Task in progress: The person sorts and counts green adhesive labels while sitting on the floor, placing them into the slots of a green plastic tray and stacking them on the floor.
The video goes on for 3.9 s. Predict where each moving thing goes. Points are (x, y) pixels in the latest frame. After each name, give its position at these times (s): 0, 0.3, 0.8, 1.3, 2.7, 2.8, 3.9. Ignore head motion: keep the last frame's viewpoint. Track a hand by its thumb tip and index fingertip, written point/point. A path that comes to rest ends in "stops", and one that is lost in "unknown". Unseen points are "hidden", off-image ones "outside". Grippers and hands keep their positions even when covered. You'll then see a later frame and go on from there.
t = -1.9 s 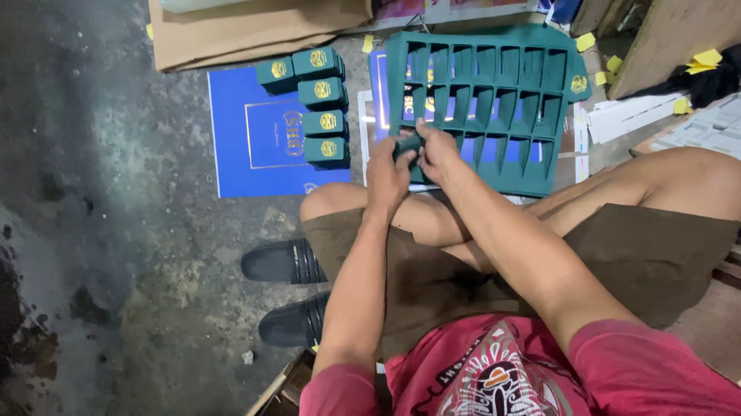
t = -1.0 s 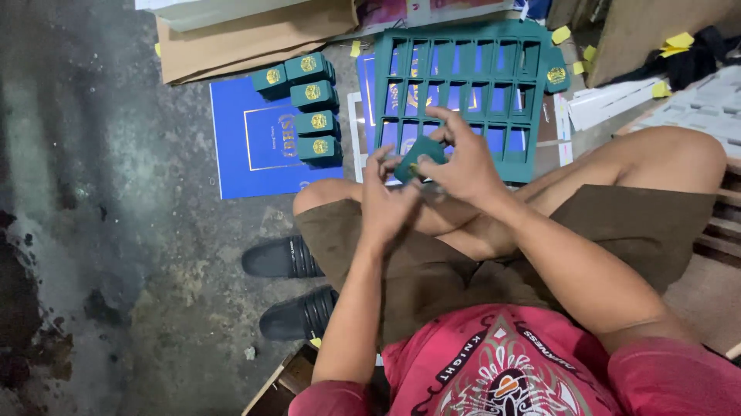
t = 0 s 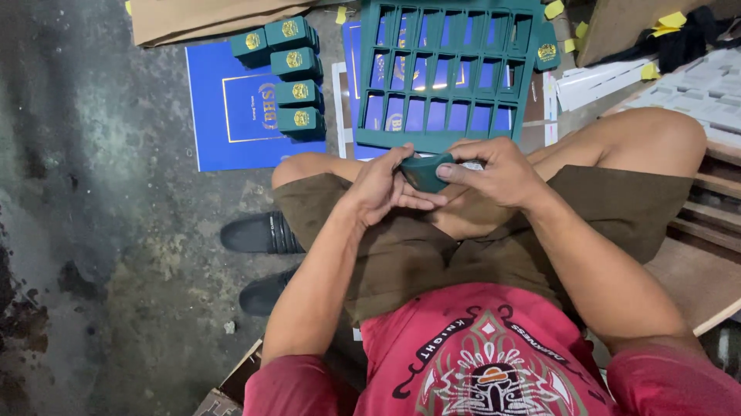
stack of green labels: (426, 172) (415, 186) (417, 175) (426, 170) (421, 202) stops
left hand: (409, 145)/(426, 165) (411, 147)/(441, 175) (369, 154)/(397, 157) (397, 146)/(417, 142) (410, 169)/(431, 172) (412, 169)/(433, 174) (413, 162)/(429, 175)
right hand: (442, 170)/(440, 172) (452, 165)/(458, 186) (458, 153)/(431, 170) (434, 179)/(434, 157) (469, 190)/(469, 188) (469, 190)/(469, 187) (473, 181)/(469, 179)

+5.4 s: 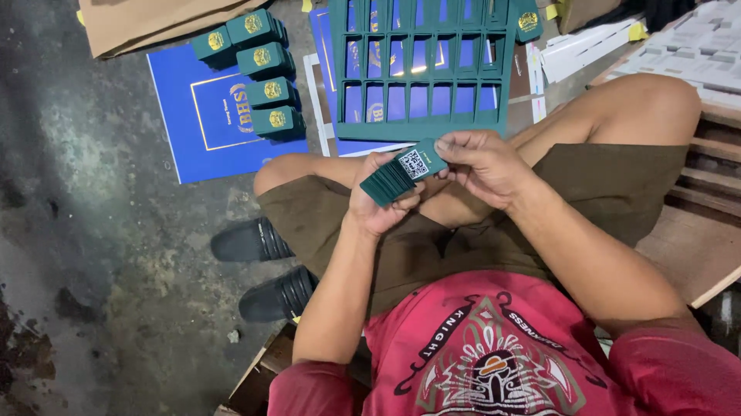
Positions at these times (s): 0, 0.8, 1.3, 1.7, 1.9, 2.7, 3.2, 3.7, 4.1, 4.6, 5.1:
stack of green labels: (401, 174) (399, 179) (400, 174) (397, 180) (394, 184) (390, 188) (389, 191) (388, 189) (390, 186) (390, 186) (401, 169)
right hand: (439, 145)/(439, 149) (432, 155)/(429, 152) (432, 150)/(430, 147) (429, 155)/(427, 154) (430, 158)/(428, 157) (429, 163)/(428, 164) (431, 170)/(425, 165) (429, 169)/(422, 162) (432, 163)/(423, 159) (430, 163)/(424, 158) (434, 149)/(426, 132)

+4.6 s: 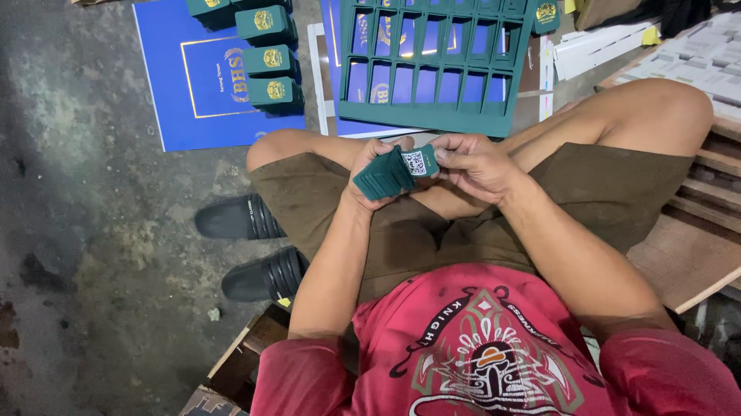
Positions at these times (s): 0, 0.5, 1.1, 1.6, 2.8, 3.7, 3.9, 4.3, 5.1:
stack of green labels: (393, 172) (405, 157) (404, 155) (408, 152) (410, 125) (392, 129) stops
left hand: (388, 144)/(400, 153) (389, 137)/(403, 143) (390, 137)/(404, 141) (391, 138)/(404, 139) (393, 125)/(394, 102) (391, 128)/(398, 109) (395, 130)/(398, 112) (404, 132)/(398, 116) (397, 131)/(396, 120)
right hand: (435, 152)/(429, 146) (441, 137)/(434, 120) (439, 139)/(437, 116) (439, 141)/(423, 124) (430, 141)/(439, 119) (422, 149)/(423, 136) (424, 150)/(425, 136) (424, 151)/(424, 138) (429, 141)/(433, 139)

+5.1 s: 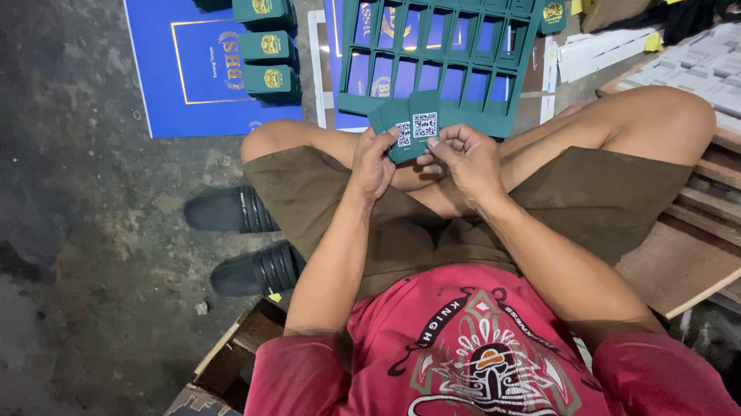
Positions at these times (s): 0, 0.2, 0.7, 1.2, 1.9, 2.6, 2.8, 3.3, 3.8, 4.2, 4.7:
stack of green labels: (396, 131) (393, 132) (387, 132) (384, 136) (387, 136) (391, 136) (382, 141) (383, 145) (391, 152) (380, 155) (382, 147)
small bunch of green QR labels: (425, 119) (420, 120) (419, 122) (425, 120) (428, 120) (428, 121) (434, 90) hidden hidden hidden hidden
left hand: (400, 129)/(400, 117) (416, 136)/(406, 121) (418, 135)/(400, 122) (391, 119)/(393, 120) (410, 123)/(397, 122) (417, 124)/(397, 122) (391, 121)/(387, 121) (383, 119)/(395, 113) (387, 126)/(398, 119) (376, 134)/(388, 126) (381, 126)/(393, 120)
right hand: (433, 140)/(437, 138) (431, 141)/(434, 139) (431, 140)/(434, 133) (439, 135)/(440, 136) (437, 135)/(443, 137) (430, 140)/(437, 131) (441, 106)/(440, 103) outside outside (579, 6)/(566, 3) (551, 33)/(553, 32)

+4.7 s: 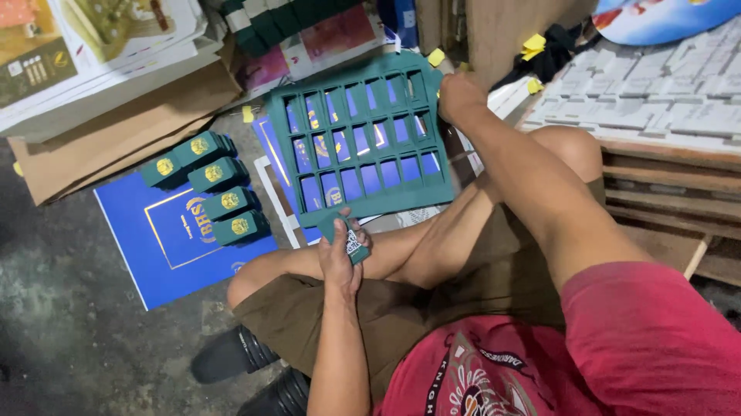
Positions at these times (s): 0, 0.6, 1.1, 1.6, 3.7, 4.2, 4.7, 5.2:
stack of green labels: (345, 237) (348, 236) (352, 243) (352, 246) (349, 230) (359, 234) (368, 235) (364, 236)
left hand: (337, 222)/(347, 211) (340, 218)/(350, 209) (347, 224)/(355, 215) (349, 229)/(355, 217) (360, 223)/(362, 214) (365, 217)/(370, 210) (372, 219)/(374, 209) (370, 223)/(371, 210)
right hand: (452, 95)/(454, 93) (430, 114)/(447, 107) (434, 128)/(446, 127) (418, 128)/(454, 118) unknown

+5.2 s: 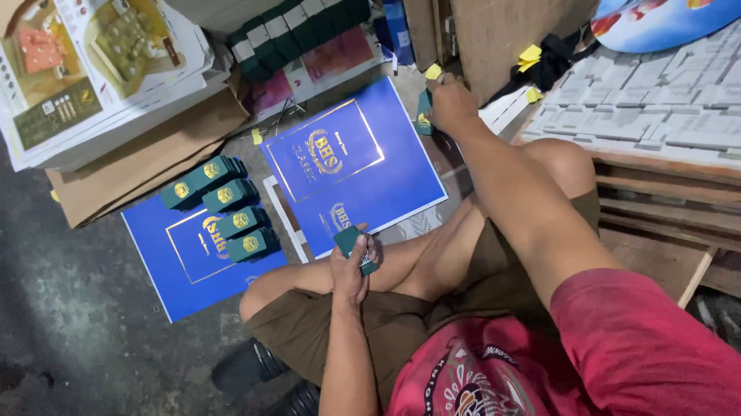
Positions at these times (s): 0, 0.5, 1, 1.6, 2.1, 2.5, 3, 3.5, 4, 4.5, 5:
stack of green labels: (358, 251) (353, 249) (351, 247) (361, 246) (358, 249) (359, 248) (359, 249) (361, 248) (360, 249) (353, 244) (348, 236)
green label with gold logo and QR code: (425, 118) (425, 109) (358, 253) hidden hidden hidden hidden hidden hidden hidden hidden
green label with gold logo and QR code: (437, 107) (437, 107) (437, 107) (437, 107) (437, 107) (435, 106) (435, 104) (433, 104) (433, 104) (440, 79) (363, 206)
left hand: (362, 238)/(365, 226) (319, 234)/(358, 221) (314, 231)/(351, 221) (363, 236)/(369, 223) (352, 237)/(366, 223) (352, 236)/(366, 222) (351, 234)/(369, 222) (352, 233)/(370, 221) (352, 234)/(370, 223) (327, 233)/(355, 214) (313, 231)/(343, 208)
right hand: (431, 113)/(430, 83) (427, 113)/(429, 101) (374, 240)/(367, 252) (386, 150)/(374, 148) (455, 117)/(456, 105) (454, 122)/(455, 110) (441, 126)/(453, 112) (446, 121)/(453, 116) (445, 120)/(452, 122) (454, 85)/(457, 83) (379, 215)/(379, 199)

